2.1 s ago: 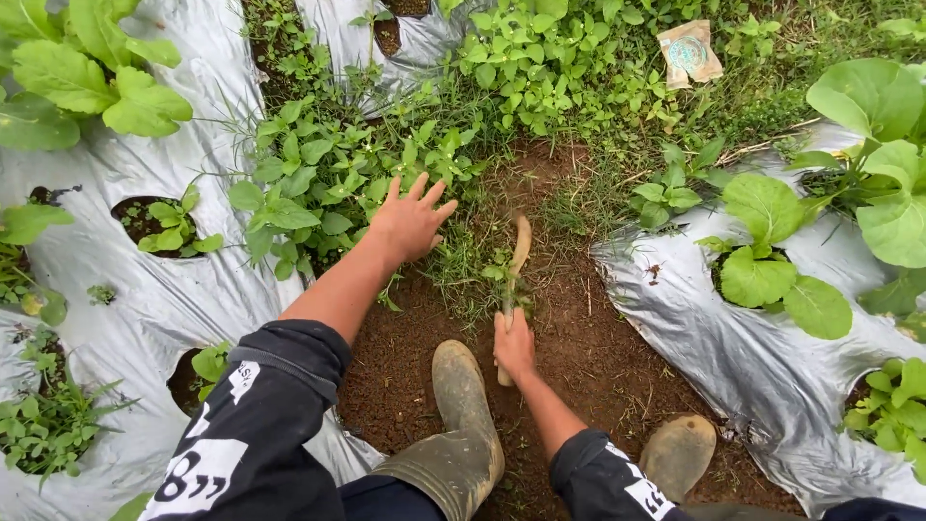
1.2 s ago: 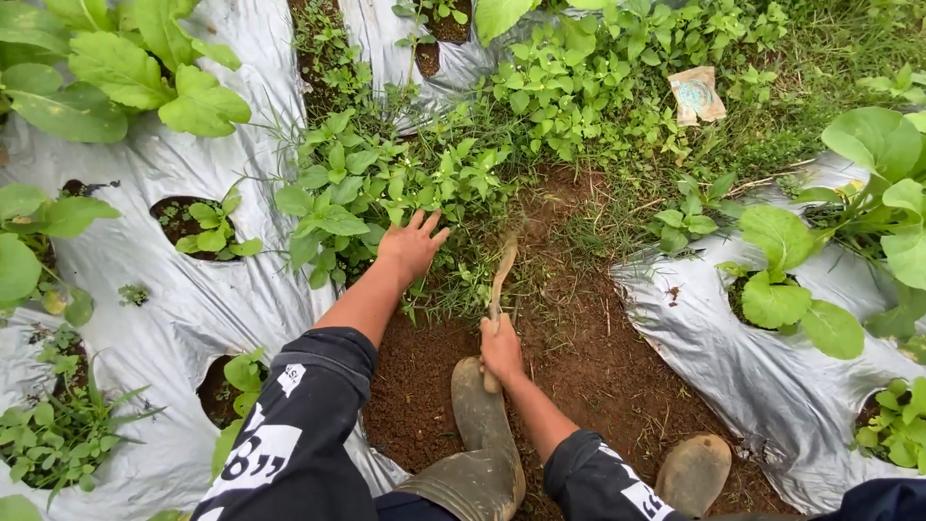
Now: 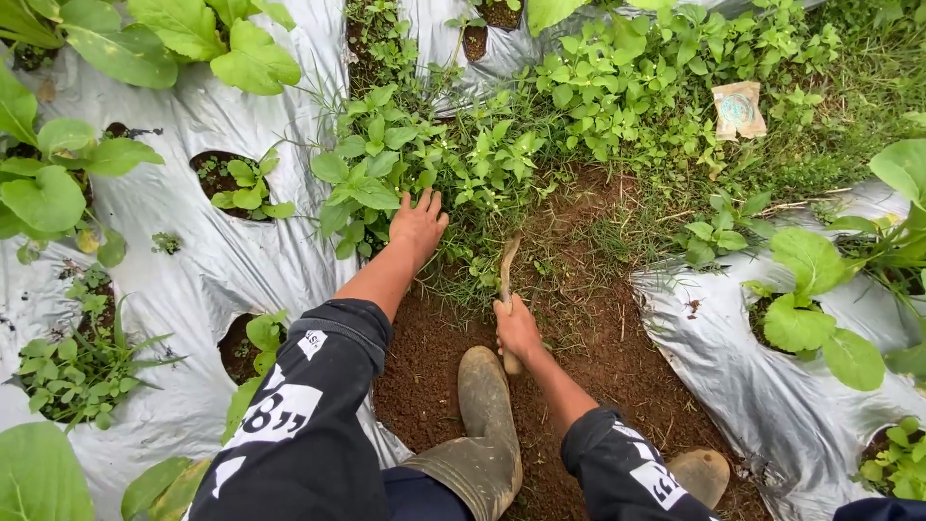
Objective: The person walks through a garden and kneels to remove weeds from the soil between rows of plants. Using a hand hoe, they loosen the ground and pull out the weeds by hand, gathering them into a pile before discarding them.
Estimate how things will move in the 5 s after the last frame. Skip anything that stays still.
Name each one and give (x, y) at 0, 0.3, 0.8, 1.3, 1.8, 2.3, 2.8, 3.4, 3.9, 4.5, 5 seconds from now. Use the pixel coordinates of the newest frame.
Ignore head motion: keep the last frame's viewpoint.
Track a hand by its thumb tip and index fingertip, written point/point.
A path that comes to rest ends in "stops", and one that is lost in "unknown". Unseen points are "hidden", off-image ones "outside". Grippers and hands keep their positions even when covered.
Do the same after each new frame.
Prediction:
curved sickle with wooden handle: (505, 284) (514, 280) (501, 274) (505, 297) (510, 308) (522, 321) (583, 283) (613, 207) (576, 279) (590, 290) (573, 247)
clump of grassy weeds: (470, 269) (470, 269) (470, 269) (470, 269) (470, 269) (470, 269) (470, 269) (509, 283) (495, 300) (513, 303) (513, 303)
left hand: (424, 240)/(441, 218) (422, 234)/(438, 215) (425, 234)/(434, 218) (424, 238)/(432, 223) (429, 239)/(434, 226) (430, 245)/(443, 235) (471, 274)/(460, 238) (517, 265)/(500, 221) (508, 293)/(506, 266) (500, 269)/(498, 263) (556, 327)/(536, 315)
right hand: (500, 303)/(502, 313) (505, 295)/(506, 306) (495, 298)/(497, 308) (494, 309)/(498, 320) (505, 325)/(510, 331) (518, 348)/(524, 355) (572, 316)/(578, 327) (607, 239)/(607, 251) (572, 308)/(573, 311) (591, 321)/(588, 317) (571, 279)/(570, 294)

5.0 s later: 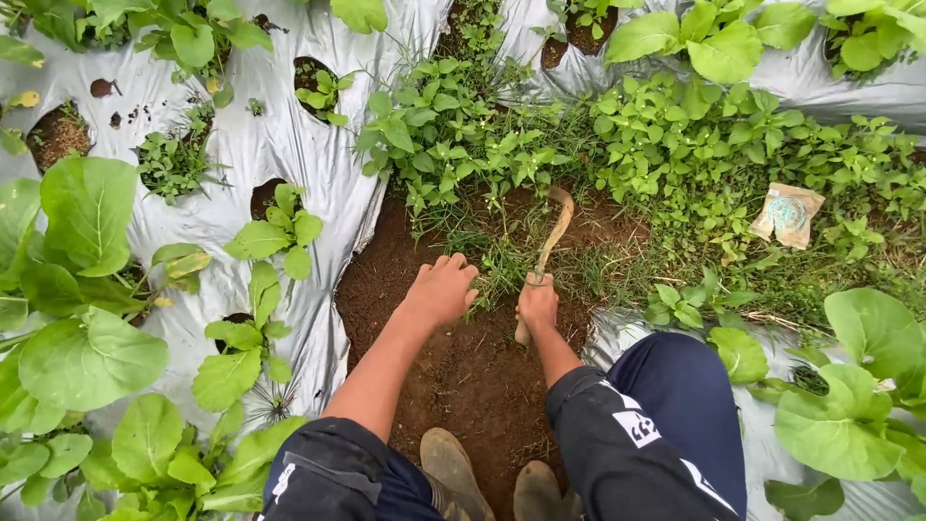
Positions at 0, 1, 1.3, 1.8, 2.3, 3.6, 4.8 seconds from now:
curved sickle with wooden handle: (544, 256) (486, 274) (499, 314) (490, 295) (541, 286) (544, 320) (526, 329)
clump of grassy weeds: (496, 265) (496, 265) (496, 265) (496, 265) (496, 265) (478, 307) (469, 303)
left hand: (473, 294)/(469, 281) (428, 264)/(427, 241) (425, 262)/(423, 240) (430, 259)/(425, 237) (474, 254)/(459, 228) (462, 302)/(477, 273) (448, 291)/(459, 266)
right hand: (527, 279)/(525, 294) (477, 297)/(486, 305) (489, 339)/(497, 347) (479, 319)/(485, 324) (523, 327)/(528, 336) (527, 340)/(524, 348) (505, 347)/(499, 358)

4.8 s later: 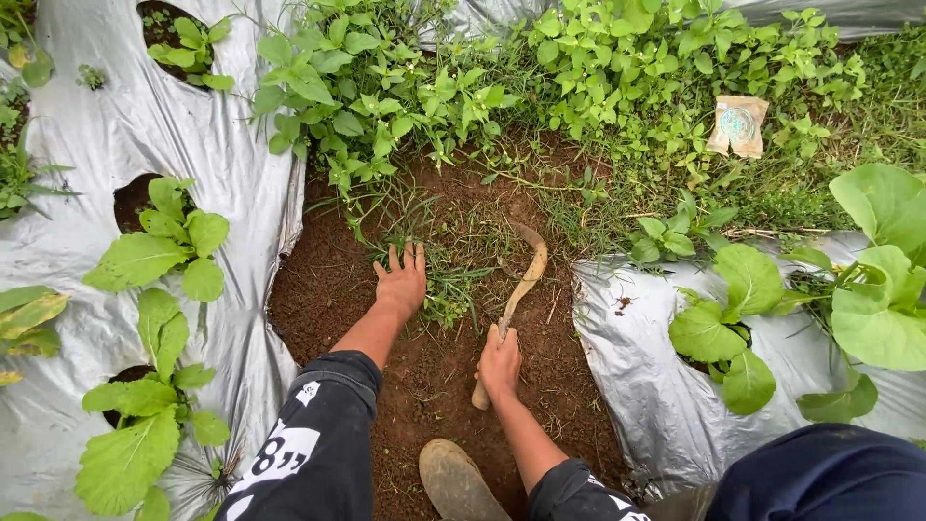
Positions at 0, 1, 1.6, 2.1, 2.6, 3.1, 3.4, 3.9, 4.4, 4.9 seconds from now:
curved sickle with wooden handle: (514, 301) (520, 277) (517, 268) (500, 289) (496, 302) (478, 318) (533, 291) (497, 324) (520, 312) (538, 298)
left hand: (415, 278)/(420, 247) (414, 278)/(418, 249) (411, 278)/(418, 252) (415, 277)/(418, 252) (411, 275)/(415, 249) (406, 282)/(411, 261) (408, 285)/(416, 249) (410, 290)/(435, 238) (414, 298)/(433, 242) (420, 290)/(433, 239)
right hand: (495, 327)/(490, 341) (505, 298)/(502, 310) (501, 290)/(498, 302) (488, 307)/(486, 318) (481, 324)/(480, 337) (470, 350)/(469, 362) (510, 316)/(508, 325) (483, 346)/(480, 356) (503, 333)/(500, 339) (520, 319)/(508, 336)

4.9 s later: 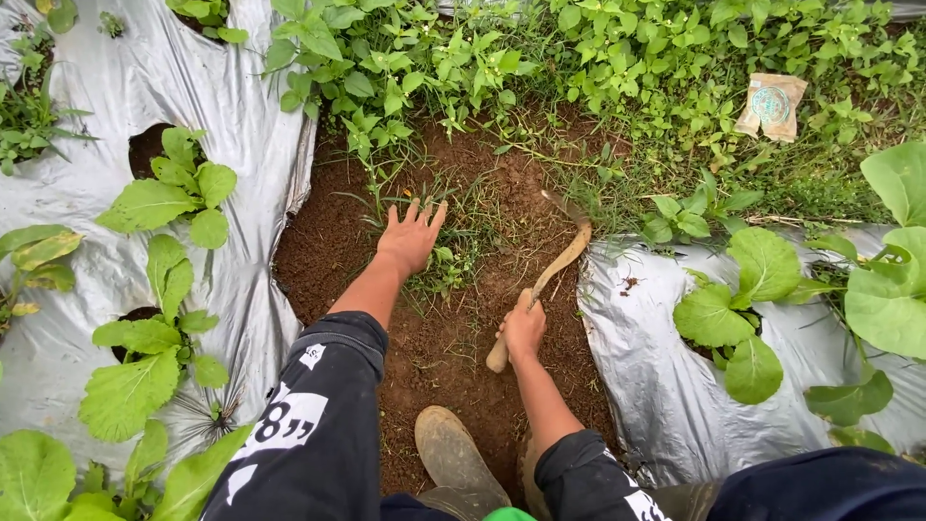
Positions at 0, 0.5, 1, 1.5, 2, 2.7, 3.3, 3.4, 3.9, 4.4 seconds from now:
curved sickle with wooden handle: (544, 278) (539, 276) (514, 290) (520, 291) (524, 281) (528, 283) (545, 271) (511, 289) (522, 289) (540, 281)
left hand: (426, 262)/(442, 211) (429, 264)/(443, 210) (426, 261)/(442, 209) (428, 258)/(442, 210) (424, 272)/(431, 219) (424, 277)/(422, 222) stops
right hand: (524, 297)/(511, 314) (516, 295)/(501, 312) (500, 303)/(485, 319) (503, 307)/(487, 323) (507, 296)/(492, 314) (513, 300)/(498, 318) (520, 286)/(504, 302) (497, 305)/(481, 321) (502, 307)/(488, 323) (521, 294)/(507, 310)

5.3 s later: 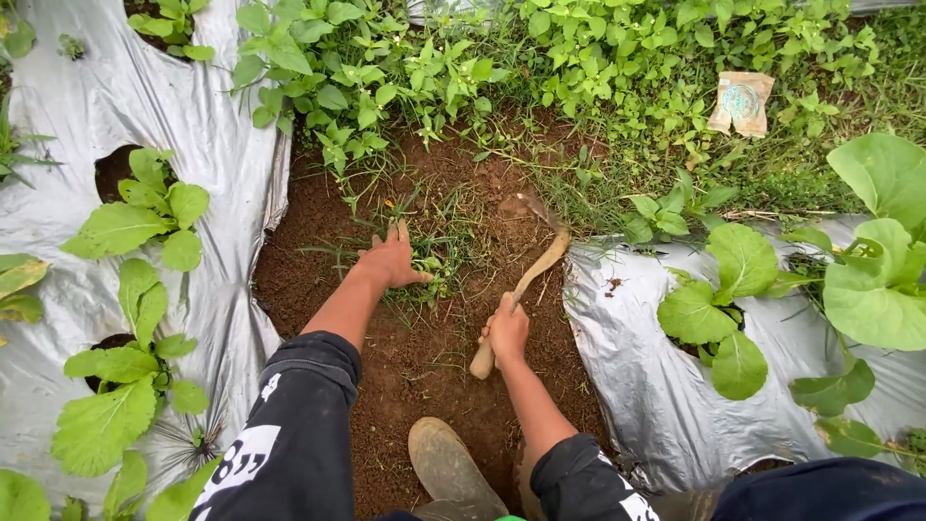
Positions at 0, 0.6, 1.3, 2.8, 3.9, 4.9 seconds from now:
curved sickle with wooden handle: (525, 279) (507, 264) (457, 305) (474, 301) (457, 313) (505, 245)
clump of grassy weeds: (433, 262) (414, 253) (396, 263) (413, 274) (393, 279) (374, 302)
left hand: (432, 278)/(402, 225) (431, 254)/(389, 226) (420, 244)/(390, 221) (418, 298)/(413, 256) (398, 277)/(396, 251) (420, 255)/(417, 227)
right hand: (503, 299)/(489, 316) (487, 293)/(474, 311) (451, 332)/(448, 356) (468, 326)/(464, 347) (456, 340)/(457, 362) (512, 267)/(530, 282)

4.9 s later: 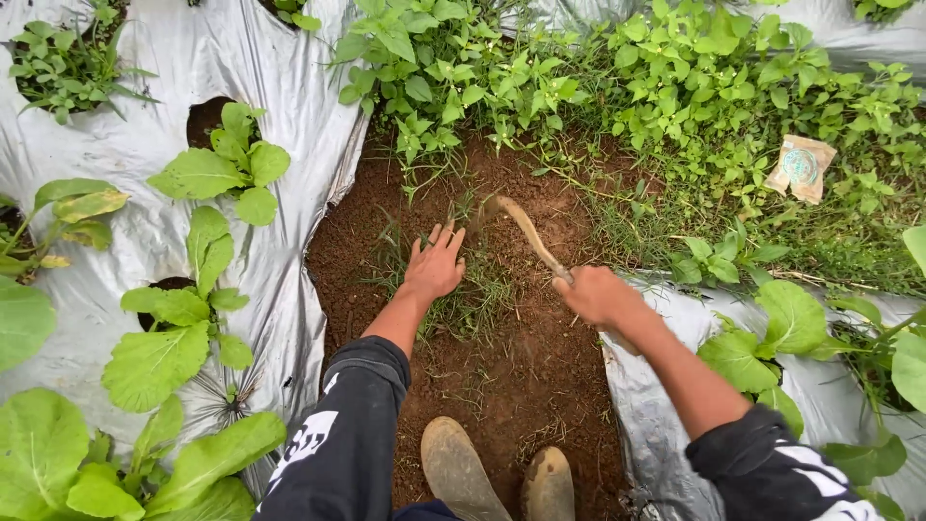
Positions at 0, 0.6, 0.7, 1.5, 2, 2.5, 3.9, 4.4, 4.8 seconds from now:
curved sickle with wooden handle: (551, 262) (573, 193) (574, 202) (653, 219) (582, 183) (566, 205) (551, 255) (526, 196) (520, 158)
clump of grassy weeds: (457, 292) (490, 216) stops
long pale green weed stem: (574, 182) (574, 182) (574, 182) (574, 182) (547, 208) (538, 223) (513, 232) (462, 235) (462, 235)
left hand: (461, 257)/(462, 229) (459, 248)/(462, 236) (454, 227)/(452, 223) (543, 191)/(558, 173) (506, 208)/(510, 197) (509, 208)/(501, 213) (481, 270)/(462, 273) (451, 197)/(446, 178) (383, 188)/(373, 156)
right hand: (555, 284)/(569, 302) (571, 217)/(578, 233) (559, 226)/(562, 243) (641, 246)/(631, 269) (581, 211)/(596, 217) (566, 233)/(577, 241) (557, 275)/(562, 285) (523, 223)/(517, 245) (510, 193)/(502, 211)

